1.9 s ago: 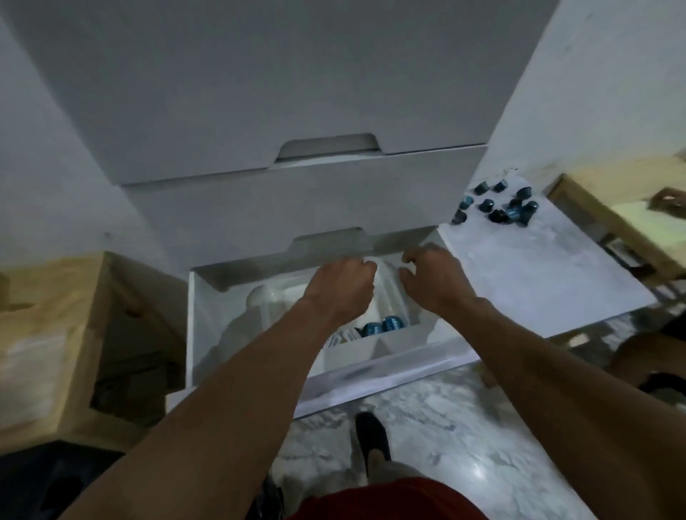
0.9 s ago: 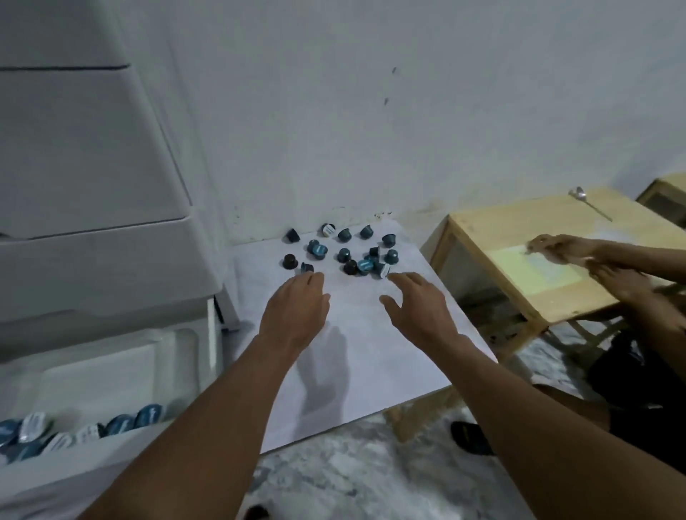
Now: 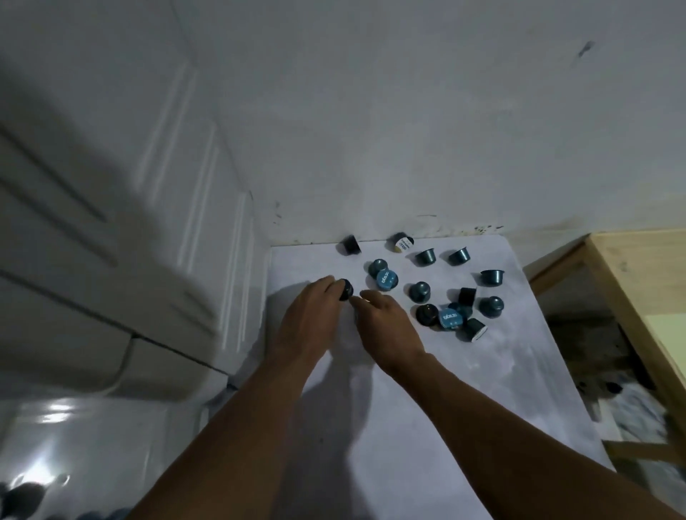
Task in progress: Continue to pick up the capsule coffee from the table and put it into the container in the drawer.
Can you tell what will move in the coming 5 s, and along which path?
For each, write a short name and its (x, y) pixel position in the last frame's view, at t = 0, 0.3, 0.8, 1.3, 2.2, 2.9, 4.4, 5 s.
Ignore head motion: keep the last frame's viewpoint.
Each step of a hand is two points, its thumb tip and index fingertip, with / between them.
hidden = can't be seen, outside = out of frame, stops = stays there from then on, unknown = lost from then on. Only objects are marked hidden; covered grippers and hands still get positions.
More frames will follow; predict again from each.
dark coffee capsule with blue lid: (345, 289) (348, 292) (348, 292) (388, 339) outside outside outside outside
teal coffee capsule with blue lid: (363, 309) (362, 305) (384, 311) (449, 345) outside outside (57, 497) (58, 500)
left hand: (340, 309)/(344, 282) (344, 289)/(350, 271) (356, 290)/(344, 279) (404, 354)/(388, 316) outside outside outside/(31, 481) outside/(1, 451)
right hand: (364, 319)/(353, 306) (369, 315)/(364, 310) (383, 314)/(385, 293) (443, 364)/(449, 320) outside outside (42, 509)/(59, 474) (54, 483)/(69, 449)

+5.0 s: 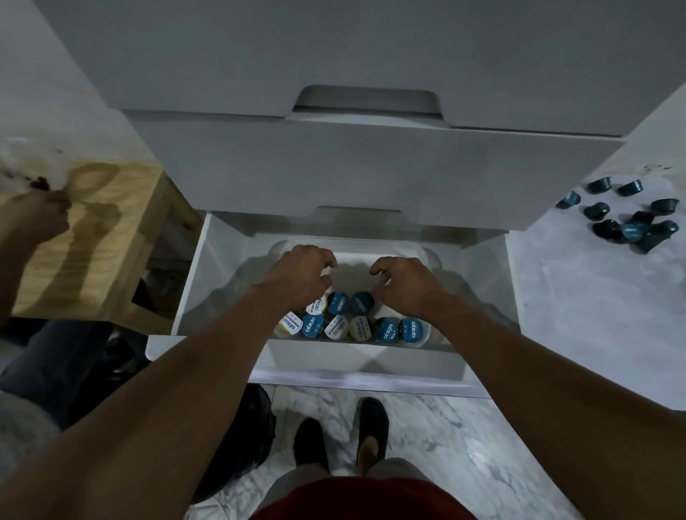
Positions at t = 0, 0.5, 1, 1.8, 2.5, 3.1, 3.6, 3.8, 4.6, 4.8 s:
black coffee capsule with blue lid: (607, 229) (607, 229) (607, 229) (607, 229) (621, 232) (636, 235) (671, 219) (654, 227) (394, 280) (375, 277)
dark coffee capsule with white lid: (650, 240) (650, 240) (650, 240) (650, 240) (648, 244) (679, 249) outside outside (437, 269) (414, 271)
left hand: (333, 274)/(336, 260) (381, 273)/(375, 251) (561, 314)/(570, 286) (676, 264)/(677, 245) (600, 251)/(612, 231) (640, 239)/(636, 217) (683, 232)/(672, 199) (665, 245)/(658, 204) (402, 294)/(393, 257) (383, 295)/(374, 262)
right hand: (373, 285)/(371, 269) (440, 275)/(444, 251) (646, 327)/(660, 298) outside (659, 240)/(650, 239) (681, 249)/(681, 232) outside outside (437, 283)/(429, 255) (416, 284)/(406, 253)

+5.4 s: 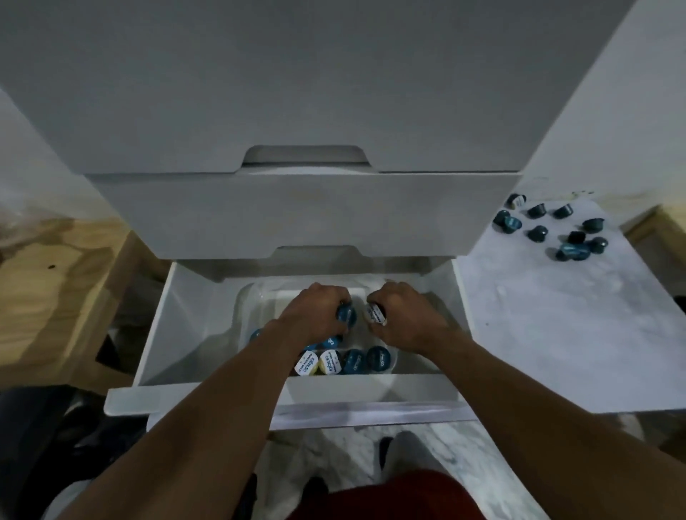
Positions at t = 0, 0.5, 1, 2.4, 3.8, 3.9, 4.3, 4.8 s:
black coffee capsule with blue lid: (345, 314) (348, 320) (351, 332) hidden hidden hidden hidden hidden
left hand: (348, 333)/(351, 301) (347, 336)/(352, 311) (347, 323)/(353, 316) (502, 277)/(497, 257) (525, 231)/(526, 218) (531, 221)/(529, 206) (522, 227)/(517, 215) (522, 226)/(521, 208)
right hand: (368, 323)/(371, 308) (370, 330)/(372, 313) (378, 323)/(373, 318) (546, 286)/(552, 263) (559, 228)/(555, 221) (551, 227)/(548, 223) (541, 228)/(538, 229) (547, 222)/(545, 219)

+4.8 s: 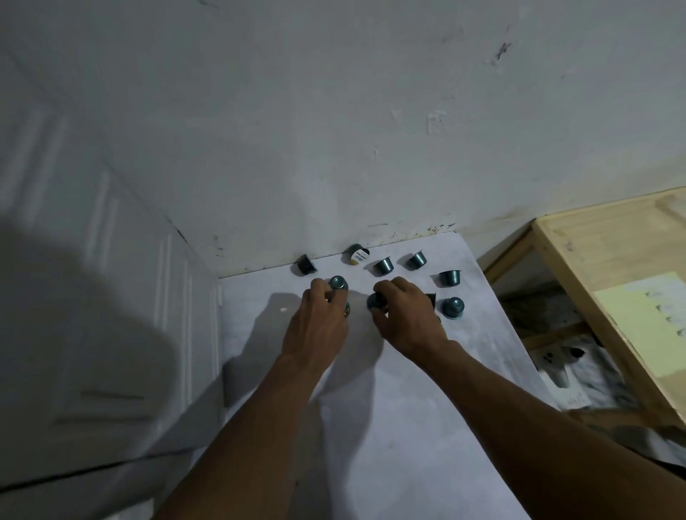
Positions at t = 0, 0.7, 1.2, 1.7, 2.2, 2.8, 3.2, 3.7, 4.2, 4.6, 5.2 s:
teal coffee capsule with blue lid: (345, 309) (370, 351) outside outside outside outside outside outside outside outside outside
teal coffee capsule with white lid: (376, 302) (435, 358) outside outside outside outside outside outside outside outside outside
left hand: (345, 313)/(343, 284) (393, 395)/(382, 341) outside outside outside outside outside outside outside outside outside
right hand: (376, 303)/(377, 294) (428, 386)/(432, 339) outside outside outside outside outside outside outside outside outside

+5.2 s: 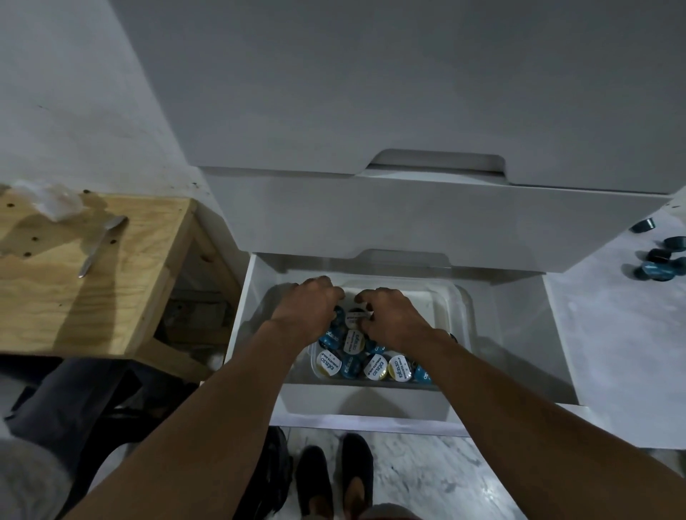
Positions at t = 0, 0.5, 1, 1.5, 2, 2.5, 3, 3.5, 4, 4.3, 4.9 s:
teal coffee capsule with blue lid: (648, 270) (648, 270) (648, 270) (648, 270) (648, 270) (648, 270) (650, 267) (630, 260) outside outside (683, 360)
teal coffee capsule with blue lid: (663, 272) (663, 272) (663, 272) (663, 272) (663, 272) (663, 272) (663, 271) (667, 270) outside outside outside
left hand: (333, 308)/(342, 288) (375, 302)/(368, 277) (521, 379)/(529, 363) outside outside (673, 264)/(666, 254) (655, 263)/(653, 256) (636, 266)/(633, 250) outside outside outside/(680, 335)
right hand: (361, 319)/(357, 294) (427, 309)/(435, 284) (642, 395)/(658, 366) outside outside outside/(683, 257) (666, 266)/(654, 258) (667, 269)/(663, 256) outside outside outside

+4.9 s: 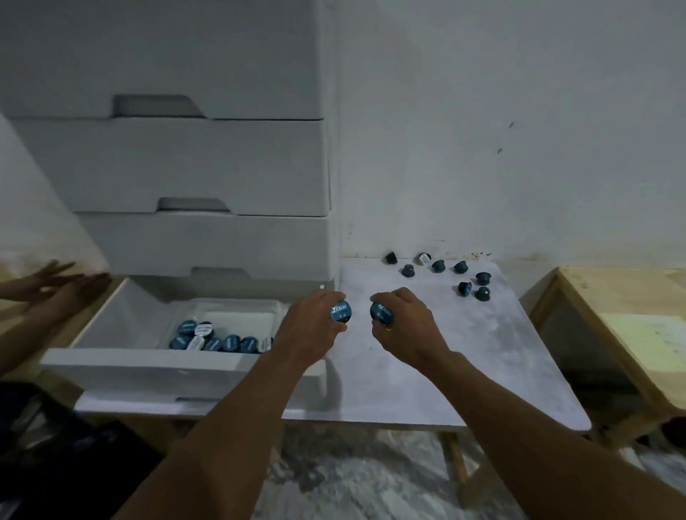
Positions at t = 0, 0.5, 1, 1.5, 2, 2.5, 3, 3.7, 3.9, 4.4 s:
teal coffee capsule with blue lid: (340, 311) (222, 319) (202, 315) (223, 309) (226, 315) (223, 320) (220, 321) (215, 322) (223, 325) (223, 325)
teal coffee capsule with blue lid: (381, 313) (267, 322) (234, 315) (247, 314) (248, 317) (244, 322) (239, 322) (237, 323) (235, 327) hidden
left hand: (346, 323)/(343, 297) (223, 330)/(229, 306) (204, 321)/(208, 304) (223, 315)/(227, 301) (223, 320)/(228, 308) (222, 319)/(232, 311) (219, 323)/(229, 314) (215, 320)/(225, 309) (210, 305)/(218, 297) (207, 296)/(213, 284)
right hand: (373, 322)/(372, 294) (259, 332)/(267, 308) (230, 323)/(231, 303) (244, 321)/(248, 307) (244, 318)/(250, 308) (243, 319)/(247, 314) (237, 324)/(239, 319) (234, 325)/(241, 314) (239, 315)/(245, 306) (251, 301)/(263, 291)

